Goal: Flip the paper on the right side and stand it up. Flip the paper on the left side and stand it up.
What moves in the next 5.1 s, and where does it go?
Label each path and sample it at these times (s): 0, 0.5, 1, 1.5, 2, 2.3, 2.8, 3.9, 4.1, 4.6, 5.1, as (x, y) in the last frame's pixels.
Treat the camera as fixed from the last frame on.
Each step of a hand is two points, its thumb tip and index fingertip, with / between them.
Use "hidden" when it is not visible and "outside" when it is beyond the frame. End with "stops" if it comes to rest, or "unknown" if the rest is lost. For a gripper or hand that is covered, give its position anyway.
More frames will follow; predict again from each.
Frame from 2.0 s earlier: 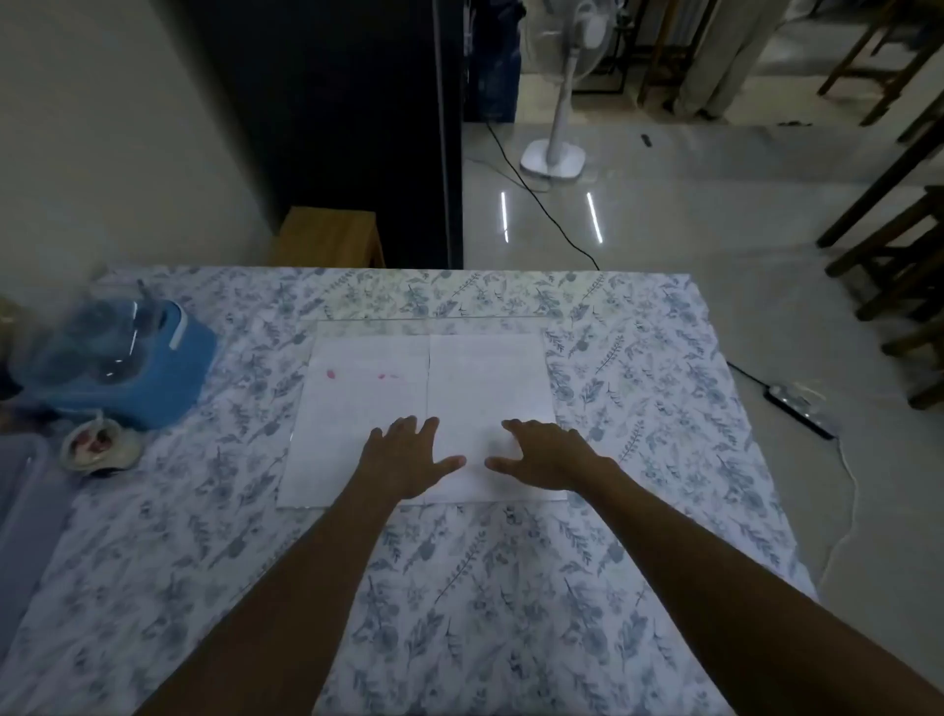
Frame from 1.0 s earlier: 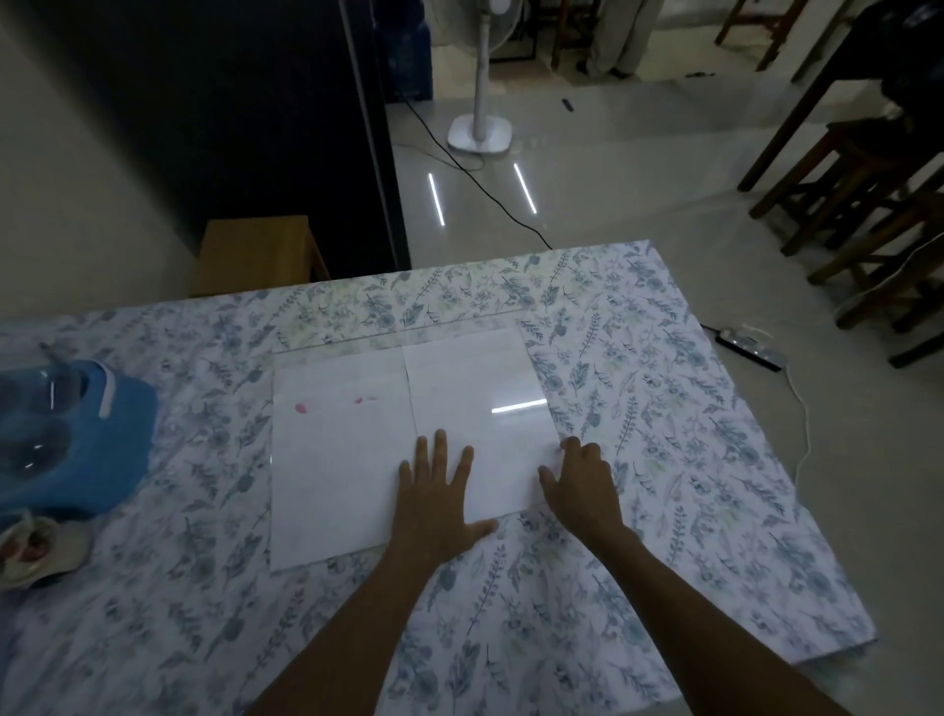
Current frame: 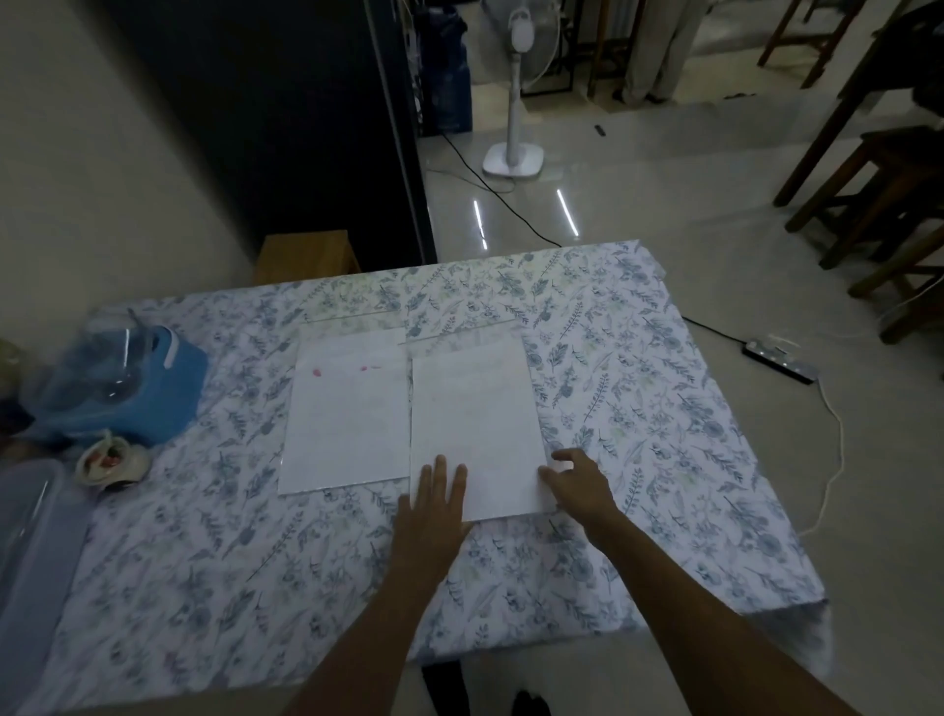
Thai food menu in clear stand: (476, 428) (488, 394) (488, 377) (477, 348) (474, 333) (475, 330) stops
Chinese food menu in clear stand: (350, 407) (350, 407) (350, 407) (350, 407) (350, 407) (350, 407) (350, 407) (350, 407) (350, 407) (338, 407) (306, 442)
left hand: (476, 543)/(454, 479) (462, 432)/(444, 425) (455, 351)/(438, 345) (439, 343)/(421, 289) (430, 309)/(421, 250) (440, 307)/(425, 230) (442, 301)/(432, 214) (274, 485)/(251, 425) (290, 490)/(272, 446) (299, 476)/(284, 449) (260, 488)/(251, 480)
right hand: (543, 465)/(553, 454) (567, 397)/(559, 401) (574, 301)/(567, 338) (544, 247)/(548, 280) (521, 221)/(533, 262) (520, 214)/(530, 258) (525, 230)/(544, 287) (360, 424)/(408, 448) (379, 449)/(418, 465) (359, 462)/(404, 459) (346, 486)/(364, 506)

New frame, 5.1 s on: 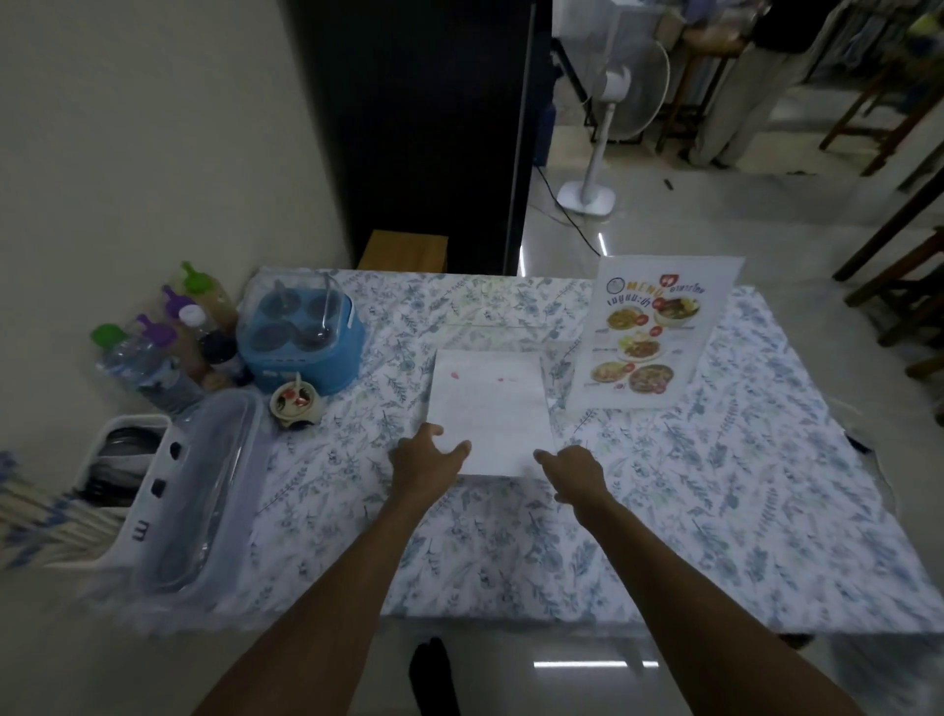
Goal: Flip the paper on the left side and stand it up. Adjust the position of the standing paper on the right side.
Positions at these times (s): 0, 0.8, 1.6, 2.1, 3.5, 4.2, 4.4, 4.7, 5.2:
Thai food menu in clear stand: (649, 335) (649, 335) (649, 335) (649, 335) (649, 335) (643, 333) (681, 305) (743, 262) (750, 238)
Chinese food menu in clear stand: (490, 410) (514, 386) (488, 307) (488, 304) (480, 306) stops
left hand: (472, 440)/(446, 435) (483, 376)/(450, 379) (455, 271)/(440, 279) (458, 334)/(439, 320) (584, 388)/(563, 377) (605, 386)/(574, 387) (640, 360)/(610, 360) (694, 316)/(668, 314) (713, 285)/(686, 287)
right hand: (538, 453)/(552, 473) (568, 370)/(581, 399) (539, 229)/(550, 256) (515, 269)/(540, 280) (682, 394)/(703, 395) (686, 386)/(682, 388) (722, 364)/(716, 361) (773, 324)/(770, 322) (785, 285)/(779, 282)

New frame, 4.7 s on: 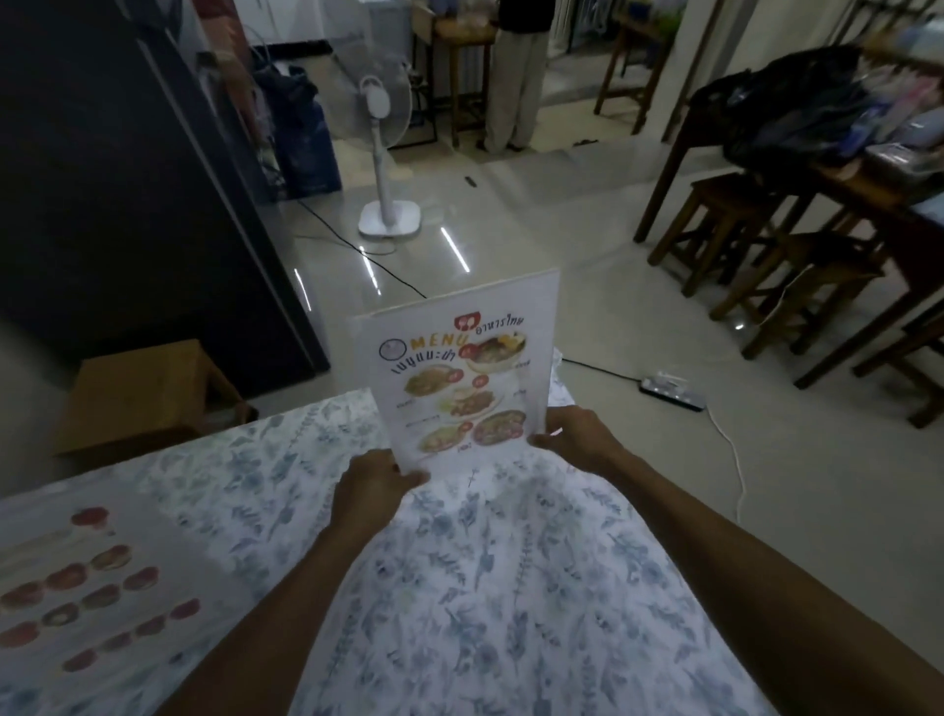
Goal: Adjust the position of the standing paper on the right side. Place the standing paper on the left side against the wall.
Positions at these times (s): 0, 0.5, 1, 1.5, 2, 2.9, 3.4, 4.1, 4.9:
Thai food menu in clear stand: (465, 381) (487, 314) (478, 296) (477, 301) (482, 301) (482, 301) (482, 301) (482, 301) hidden
Chinese food menu in clear stand: (81, 598) (81, 598) (81, 598) (81, 598) (81, 598) (81, 598) (95, 585) (64, 511) outside
left hand: (431, 468)/(409, 460) (466, 381)/(442, 385) (458, 364)/(442, 366) (455, 385)/(442, 374) (435, 414)/(407, 398) outside outside outside outside
right hand: (530, 439)/(532, 426) (545, 354)/(542, 346) (532, 345)/(532, 345) (542, 355)/(539, 355) (537, 386)/(537, 381) (275, 656)/(271, 642) (226, 620)/(240, 578) (167, 574)/(185, 555) outside

